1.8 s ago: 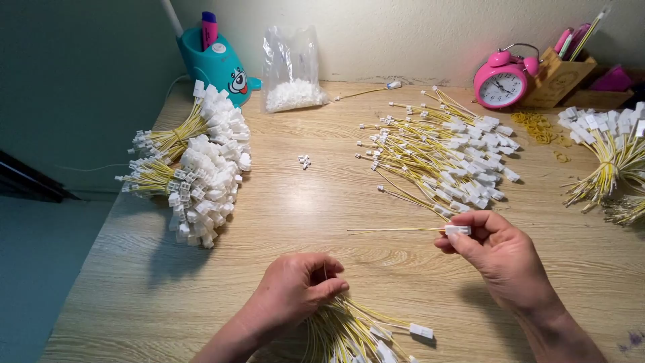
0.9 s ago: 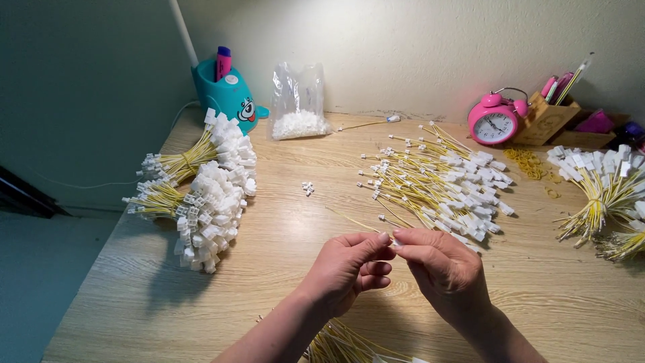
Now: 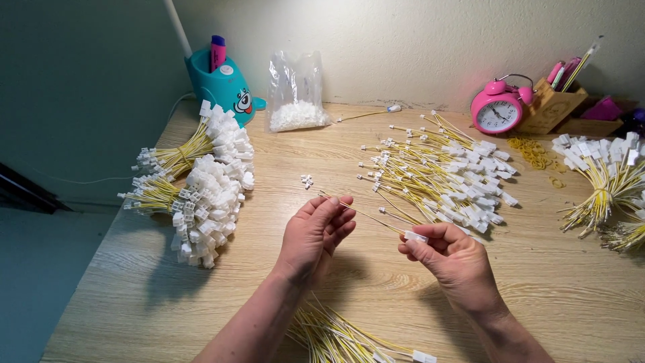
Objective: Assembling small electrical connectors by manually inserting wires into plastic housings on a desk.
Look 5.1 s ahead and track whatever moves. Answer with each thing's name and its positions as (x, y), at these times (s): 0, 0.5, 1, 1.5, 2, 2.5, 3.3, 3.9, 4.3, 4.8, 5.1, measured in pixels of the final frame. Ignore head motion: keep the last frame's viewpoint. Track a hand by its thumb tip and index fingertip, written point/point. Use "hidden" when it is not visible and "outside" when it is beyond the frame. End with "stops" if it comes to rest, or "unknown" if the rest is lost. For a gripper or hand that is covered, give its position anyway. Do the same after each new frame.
yellow and white wire pair with white connector: (378, 220) (378, 228) (383, 230) (379, 237) (358, 234) (356, 227) (359, 229) (375, 219) stops
left hand: (337, 199)/(337, 200) (380, 238)/(370, 216) (335, 214)/(342, 215) (337, 220)/(341, 219) (350, 228)/(353, 221) (304, 190)/(299, 181) (305, 185)/(304, 192) (360, 218)/(363, 213) (360, 220)/(359, 219) (347, 209)/(347, 208) (360, 216)/(359, 213)
right hand: (410, 246)/(414, 231) (413, 246)/(413, 232) (412, 248)/(415, 233) (404, 253)/(402, 239) (356, 231)/(353, 238) (357, 229)/(358, 233) (361, 229)/(365, 237) (374, 219)/(376, 221) stops

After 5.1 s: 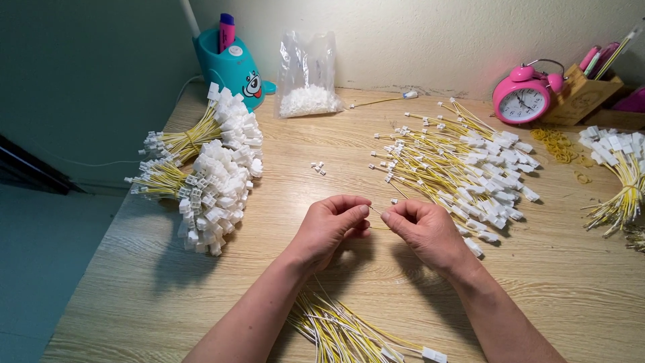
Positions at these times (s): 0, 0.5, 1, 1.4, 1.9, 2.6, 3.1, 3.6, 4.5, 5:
yellow and white wire pair with white connector: (383, 216) (384, 213) (384, 213) (386, 219) (388, 225) (390, 228) stops
small white plastic connector housing: (368, 207) (363, 205) (362, 205) (365, 211) (370, 217) stops
left hand: (371, 208)/(369, 205) (361, 203)/(360, 199) (359, 207)/(363, 198) (362, 210)/(363, 195) (365, 218)/(368, 197) (368, 222)/(372, 199) stops
right hand: (387, 213)/(387, 216) (387, 214)/(385, 210) (386, 209)/(385, 207) (384, 213)/(385, 214) (388, 222)/(388, 222) (389, 227)/(393, 231) (388, 227)/(393, 229) (391, 227)/(394, 229) (389, 227)/(392, 230) (386, 227)/(388, 229)

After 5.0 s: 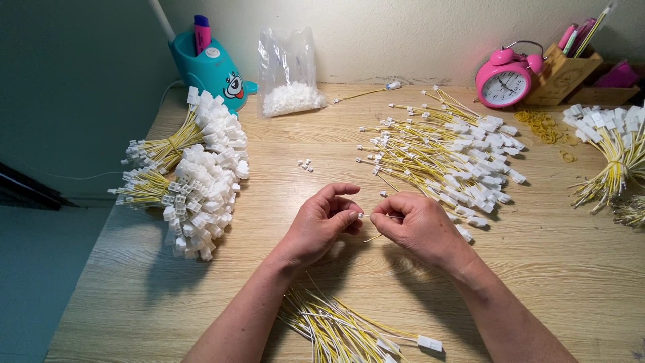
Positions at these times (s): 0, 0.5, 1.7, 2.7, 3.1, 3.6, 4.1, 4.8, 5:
yellow and white wire pair with white connector: (376, 223) (375, 222) (372, 207) (373, 209) (373, 210) (372, 210) (380, 204) (388, 210) (389, 207)
yellow and white wire pair with white connector: (389, 333) (389, 333) (389, 333) (389, 333) (389, 333) (389, 333) (389, 333) (381, 328) (403, 307)
small white plastic connector housing: (361, 215) (363, 216) (355, 204) (360, 208) (363, 211) (362, 210) (350, 202) (342, 196) (343, 194)
left hand: (358, 214)/(359, 190) (361, 214)/(359, 191) (349, 202)/(347, 188) (355, 207)/(353, 192) (358, 210)/(356, 195) (358, 209)/(355, 193) (346, 200)/(342, 184) (337, 197)/(339, 185) (336, 195)/(337, 184)
right hand: (374, 219)/(376, 221) (370, 217)/(372, 220) (372, 209)/(372, 205) (374, 205)/(378, 211) (373, 207)/(377, 211) (369, 208)/(376, 211) (378, 205)/(377, 199) (426, 355)/(428, 335) (451, 319)/(451, 308)

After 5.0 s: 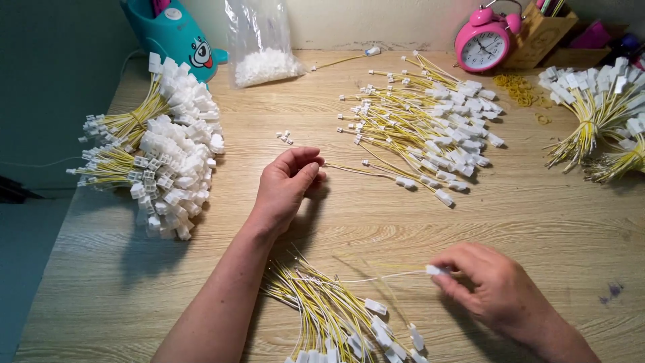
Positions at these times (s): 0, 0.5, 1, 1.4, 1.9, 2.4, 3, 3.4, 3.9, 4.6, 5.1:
yellow and white wire pair with white connector: (388, 270) (374, 195) (370, 189) (372, 191) (367, 189) (339, 175) (345, 186) (382, 152) (367, 172) stops
left hand: (316, 165)/(317, 153) (319, 164)/(326, 152) (328, 169)/(332, 160) (328, 169)/(328, 167) (327, 169)/(330, 169) (330, 170)/(332, 169) (288, 142)/(291, 137) (304, 145)/(304, 142) (341, 168)/(347, 161) stops
right hand: (434, 278)/(434, 267) (420, 229)/(415, 226) (415, 213)/(416, 223) (419, 205)/(410, 218) (394, 198)/(400, 205) (342, 169)/(342, 176) (345, 181)/(344, 183) (384, 148)/(382, 150) (375, 171)/(372, 174) stops

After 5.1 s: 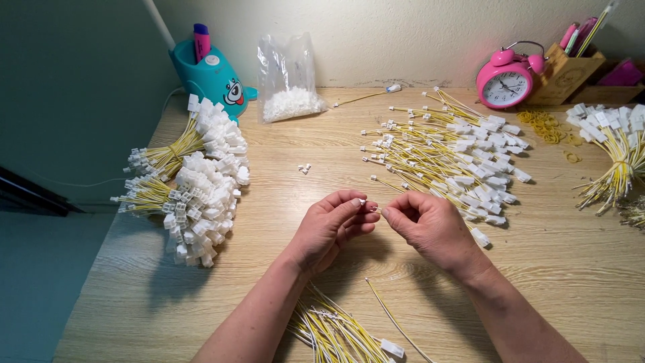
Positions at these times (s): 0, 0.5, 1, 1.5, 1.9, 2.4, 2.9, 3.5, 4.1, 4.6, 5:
yellow and white wire pair with white connector: (383, 213) (385, 211) (384, 212) (385, 212) (383, 214) (385, 216) (386, 211) (390, 213) (390, 213) (378, 204) (373, 201)
left hand: (360, 201)/(365, 196) (364, 207)/(370, 201) (363, 206)/(370, 201) (365, 205)/(371, 201) (368, 208)/(375, 205) (364, 203)/(370, 200) (363, 203)/(369, 200) (365, 204)/(371, 201) (365, 204)/(372, 201) (353, 198)/(361, 195) (348, 194)/(356, 193)
right hand: (387, 211)/(387, 214) (386, 209)/(387, 210) (386, 209)/(387, 210) (386, 210)/(387, 214) (384, 211)/(385, 216) (375, 219)/(374, 213) (381, 209)/(383, 212) (381, 209)/(388, 212) (383, 208)/(388, 213) (371, 200)/(375, 205) (365, 197)/(370, 204)

